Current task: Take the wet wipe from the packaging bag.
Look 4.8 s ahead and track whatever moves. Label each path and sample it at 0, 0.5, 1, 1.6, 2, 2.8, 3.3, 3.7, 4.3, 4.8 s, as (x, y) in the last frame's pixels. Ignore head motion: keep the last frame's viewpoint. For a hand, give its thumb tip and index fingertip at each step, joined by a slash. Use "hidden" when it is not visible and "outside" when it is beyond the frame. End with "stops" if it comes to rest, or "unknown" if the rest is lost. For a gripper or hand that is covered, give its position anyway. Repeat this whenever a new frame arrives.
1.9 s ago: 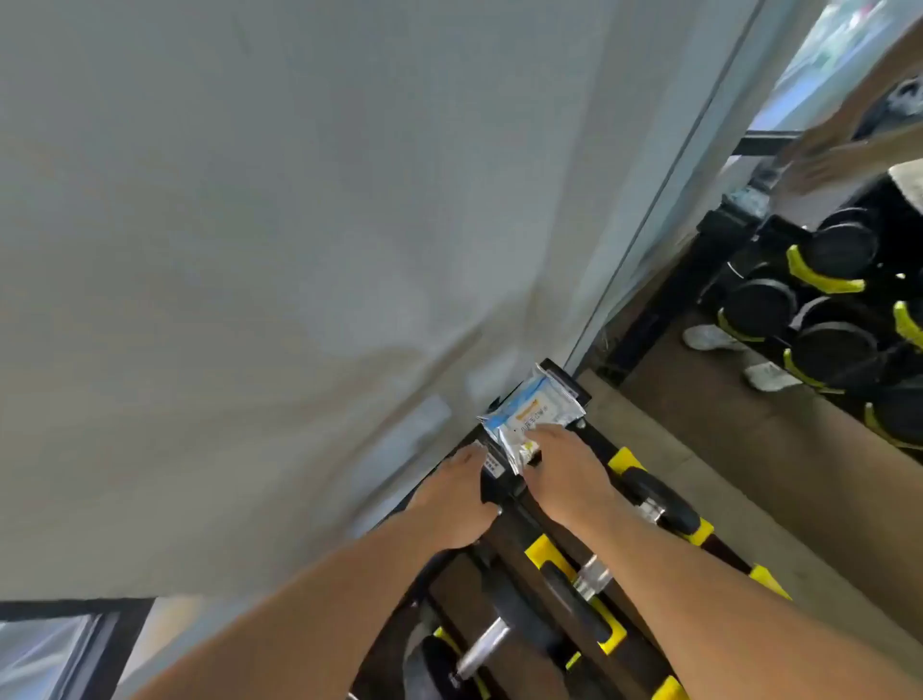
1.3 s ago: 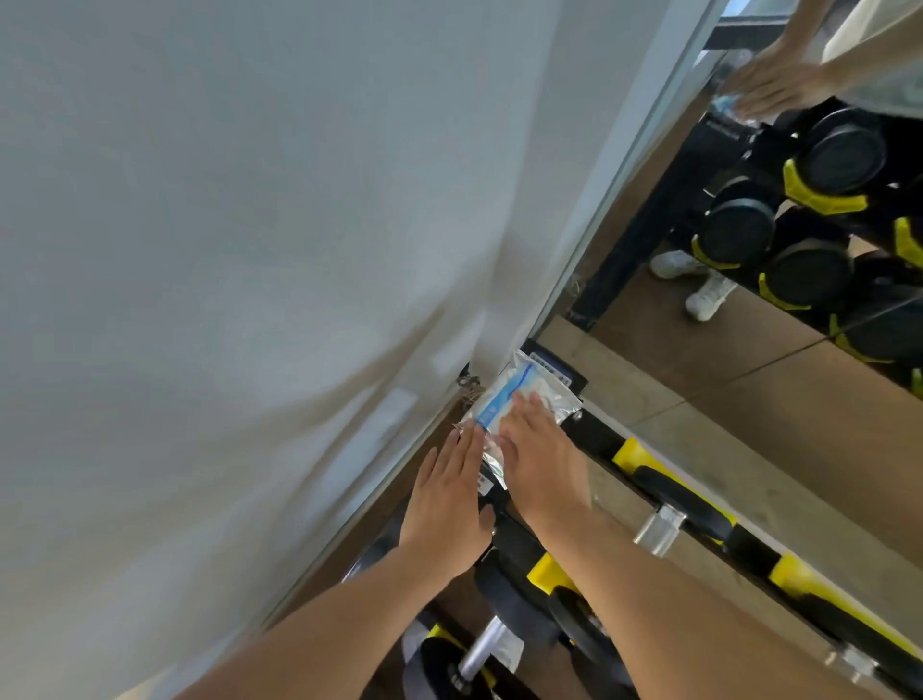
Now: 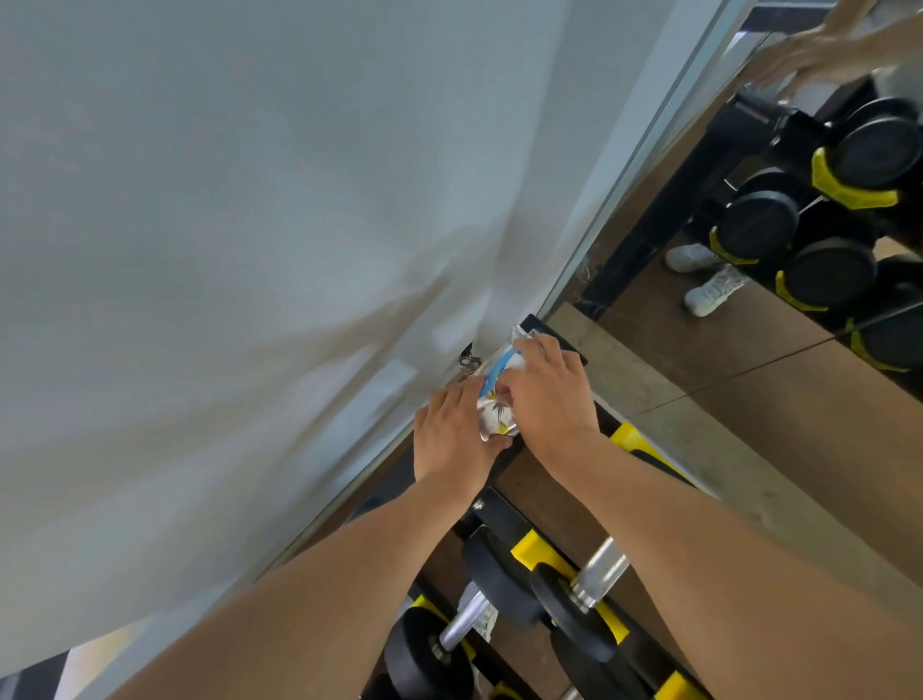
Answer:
silver and blue wet wipe packet: (505, 390) (518, 389) (517, 379) (505, 382) (505, 378) (507, 381) (511, 374) (516, 375) (532, 369) (524, 377)
white wet wipe: hidden (507, 319) (502, 453) (500, 398) (499, 363) (508, 385) (544, 448) (539, 465) (532, 490) (526, 512)
left hand: (509, 435)/(478, 374) (506, 429)/(476, 372) (484, 426)/(466, 375) (507, 432)/(468, 374) (508, 430)/(467, 372) (507, 425)/(469, 372) (504, 425)/(468, 372) (497, 425)/(467, 371) (524, 417)/(487, 359) (501, 441)/(485, 378)
right hand: (503, 392)/(502, 380) (531, 322)/(523, 326) (490, 424)/(483, 415) (498, 399)/(501, 373) (499, 407)/(497, 372) (520, 369)/(512, 372) (509, 393)/(499, 369) (509, 430)/(474, 395) (527, 453)/(515, 393) (528, 460)/(529, 437)

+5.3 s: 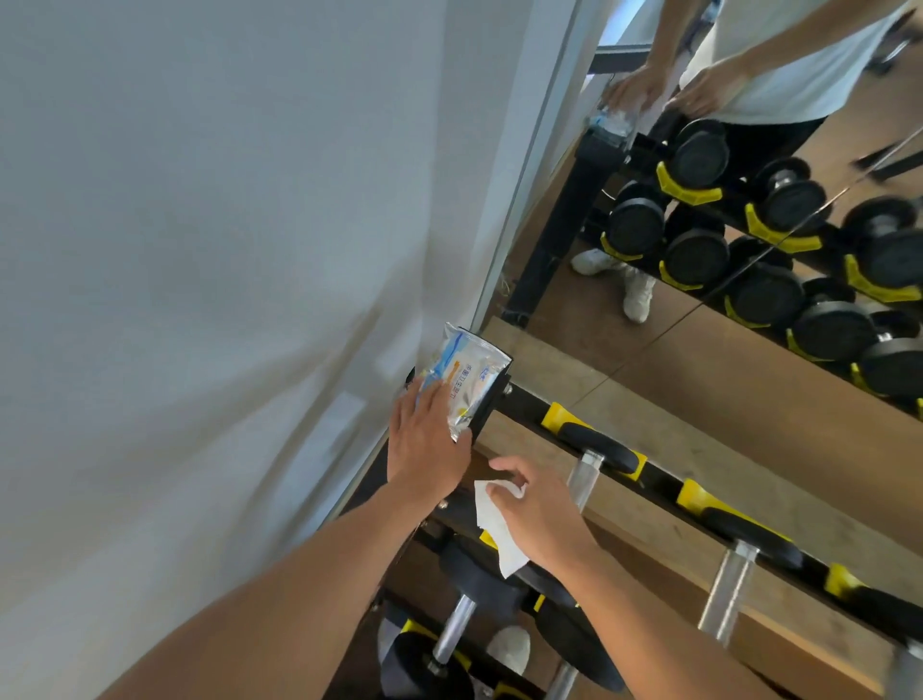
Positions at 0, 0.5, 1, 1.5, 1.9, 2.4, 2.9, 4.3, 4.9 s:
white wet wipe: (499, 525) (537, 502) (660, 640) outside outside (548, 607) (570, 591) (587, 616) (603, 618)
small crumpled white wipe: hidden hidden outside outside outside (523, 653) (520, 640) (558, 672) (549, 653)
left hand: (468, 423)/(445, 375) (515, 500)/(550, 505) outside/(705, 697) outside (625, 692)/outside (520, 565)/(535, 590) (551, 567)/(542, 586) (591, 593)/(566, 589) (628, 582)/(608, 600)
right hand: (494, 480)/(490, 459) (540, 487)/(550, 467) (671, 618)/(681, 609) outside outside (580, 645)/(605, 642) (597, 588)/(582, 586) (634, 664)/(644, 691) (595, 646)/(595, 613)

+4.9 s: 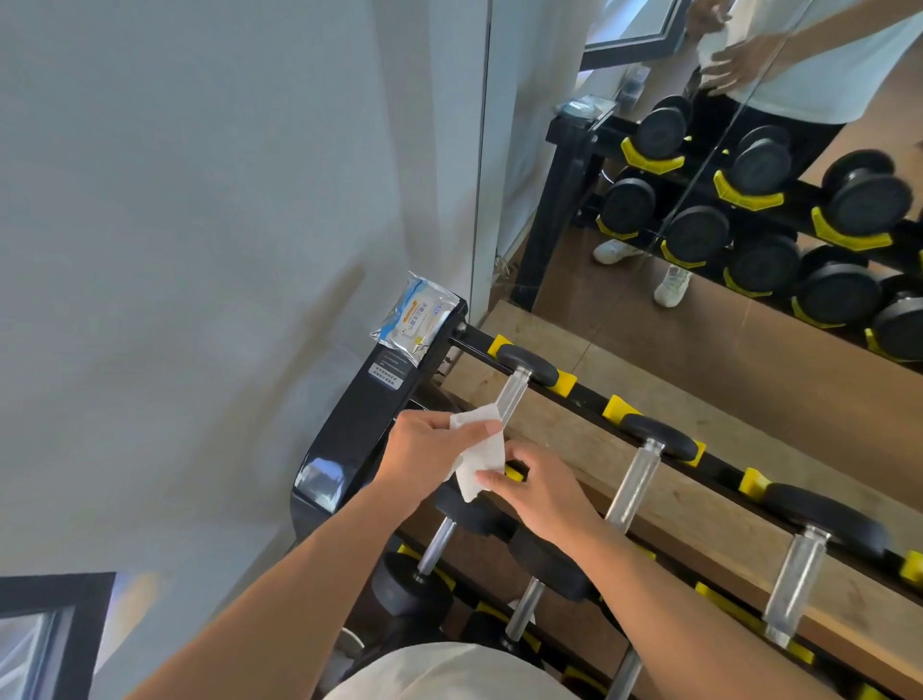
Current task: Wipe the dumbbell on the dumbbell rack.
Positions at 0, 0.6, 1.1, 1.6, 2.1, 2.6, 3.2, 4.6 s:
white wet wipe: (479, 450) (482, 466) (493, 359) (474, 361) (460, 421) (475, 430) (468, 430) (526, 402)
small crumpled white wipe: (441, 478) (435, 463) (417, 461) hidden hidden hidden hidden hidden
left hand: (492, 419)/(483, 437) (474, 408)/(473, 420) (431, 432)/(433, 439) (503, 472)/(430, 446) (505, 477)/(433, 442) (503, 475)/(437, 442) (503, 480)/(439, 445) (501, 485)/(439, 451)
right hand: (472, 471)/(480, 454) (467, 477)/(482, 487) (503, 381)/(475, 361) (499, 367)/(471, 331) (474, 419)/(457, 412) (485, 447)/(459, 434) (482, 431)/(464, 423) (537, 412)/(525, 406)

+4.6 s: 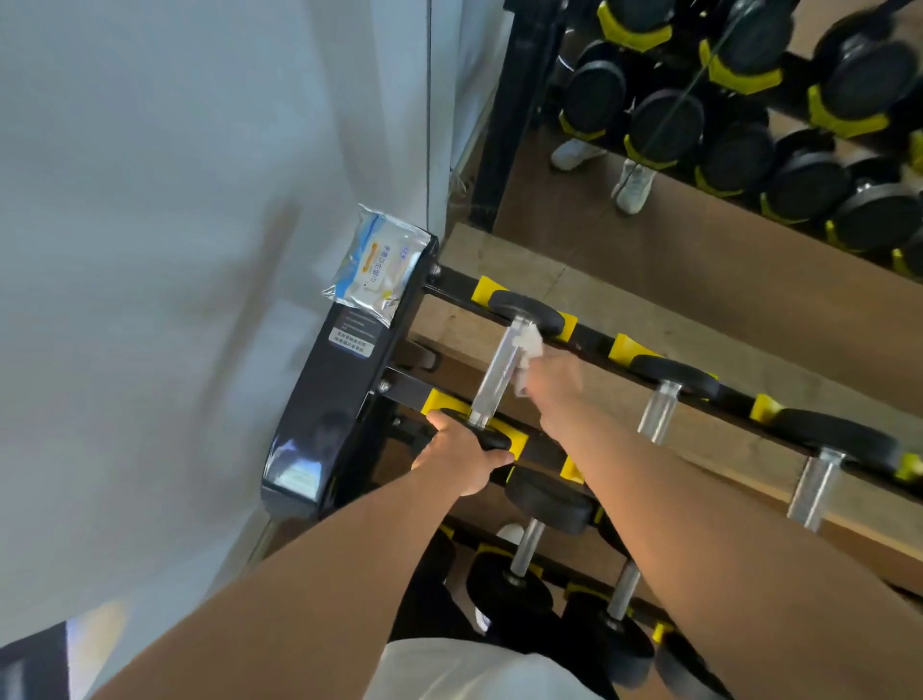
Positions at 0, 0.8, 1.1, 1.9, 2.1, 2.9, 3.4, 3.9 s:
white wet wipe: (526, 355) (576, 443) (700, 532) (710, 577) (709, 568) (636, 466) (642, 465) (631, 476)
small crumpled white wipe: hidden (485, 521) (537, 550) (685, 633) (663, 615) hidden hidden hidden
left hand: (509, 453)/(430, 422) (528, 485)/(498, 469) (695, 536)/(674, 537) (684, 578)/(708, 565) (672, 554)/(694, 541) (679, 510)/(575, 472) stops
right hand: (540, 366)/(525, 359) (608, 441)/(594, 427) (718, 517)/(694, 486) (742, 609)/(704, 574) (758, 553)/(721, 506) (641, 508)/(624, 496) (641, 492)/(622, 489) (634, 470)/(619, 476)

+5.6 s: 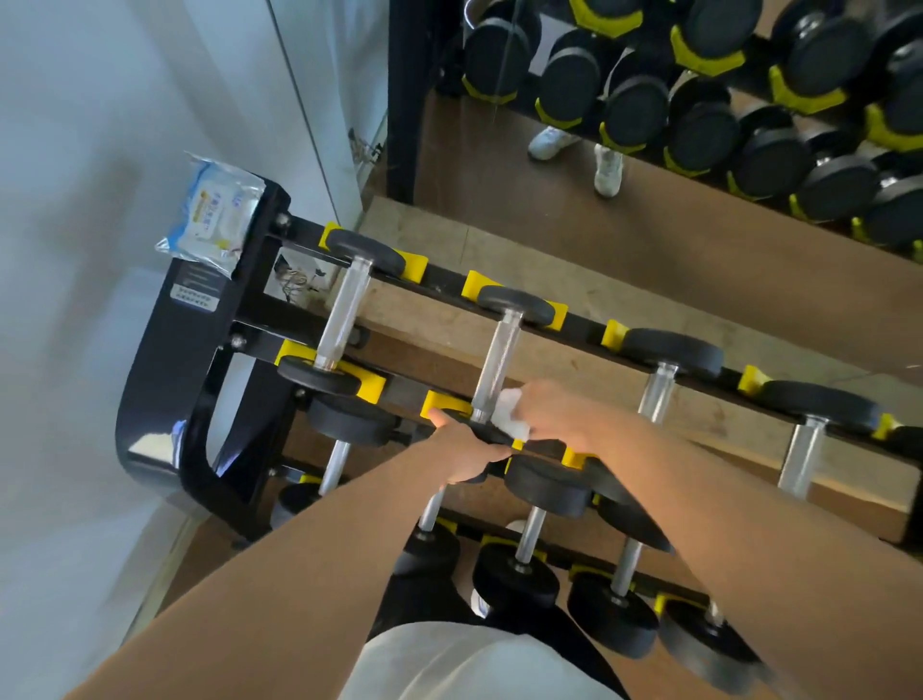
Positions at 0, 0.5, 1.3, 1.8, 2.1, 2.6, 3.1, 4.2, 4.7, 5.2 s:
white wet wipe: hidden (478, 401) (487, 335) (495, 340) (485, 413) (691, 449) (653, 389) (646, 423) (650, 398) (644, 389)
left hand: (512, 444)/(443, 417) (508, 445)/(442, 415) (502, 442)/(438, 419) (510, 446)/(441, 424) (512, 447)/(436, 416) (682, 500)/(561, 454) (697, 513)/(569, 472) (689, 498)/(605, 486) (691, 497)/(600, 488) (683, 492)/(600, 487)

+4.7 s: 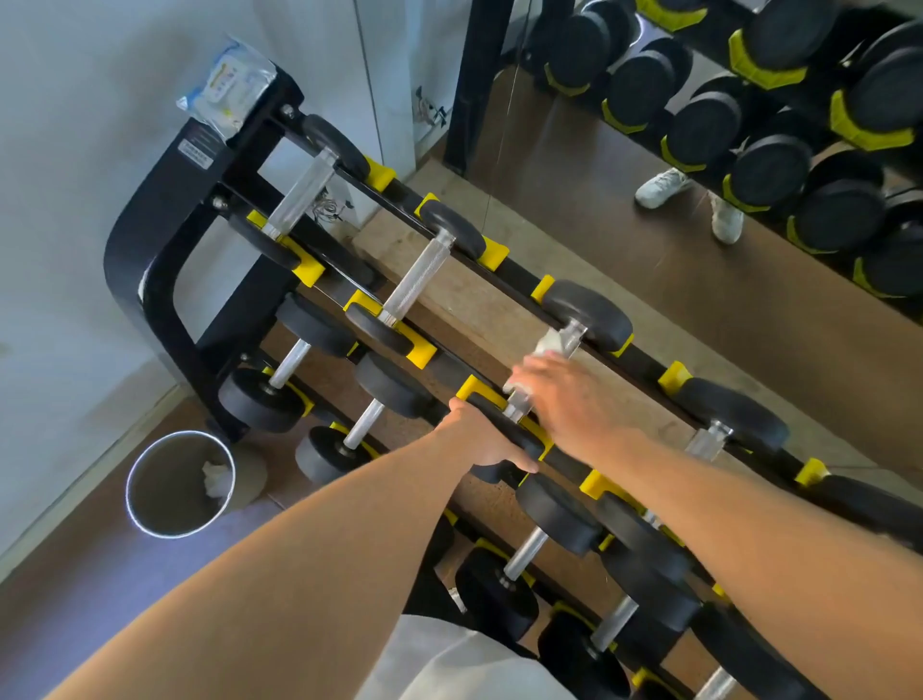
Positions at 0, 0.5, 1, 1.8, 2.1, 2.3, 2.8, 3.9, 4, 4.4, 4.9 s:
white wet wipe: (547, 348) (546, 340) (593, 382) (536, 423) (542, 341) (517, 383) (523, 373) (511, 397) (546, 415) (653, 568) (714, 618)
left hand: (544, 445)/(476, 423) (540, 439)/(476, 422) (537, 444)/(460, 412) (541, 465)/(452, 400) (535, 461)/(448, 402) (532, 462)/(457, 403) (533, 464)/(457, 398) (541, 457)/(459, 396) (540, 460)/(449, 400) (635, 596)/(606, 573) (682, 608)/(687, 643)
right hand: (542, 393)/(516, 384) (538, 379)/(527, 381) (601, 366)/(597, 378) (548, 428)/(544, 435) (572, 373)/(540, 339) (515, 422)/(491, 397) (516, 409)/(500, 405) (524, 384)/(516, 388) (563, 393)/(550, 397) (680, 534)/(668, 552) (732, 610)/(707, 581)

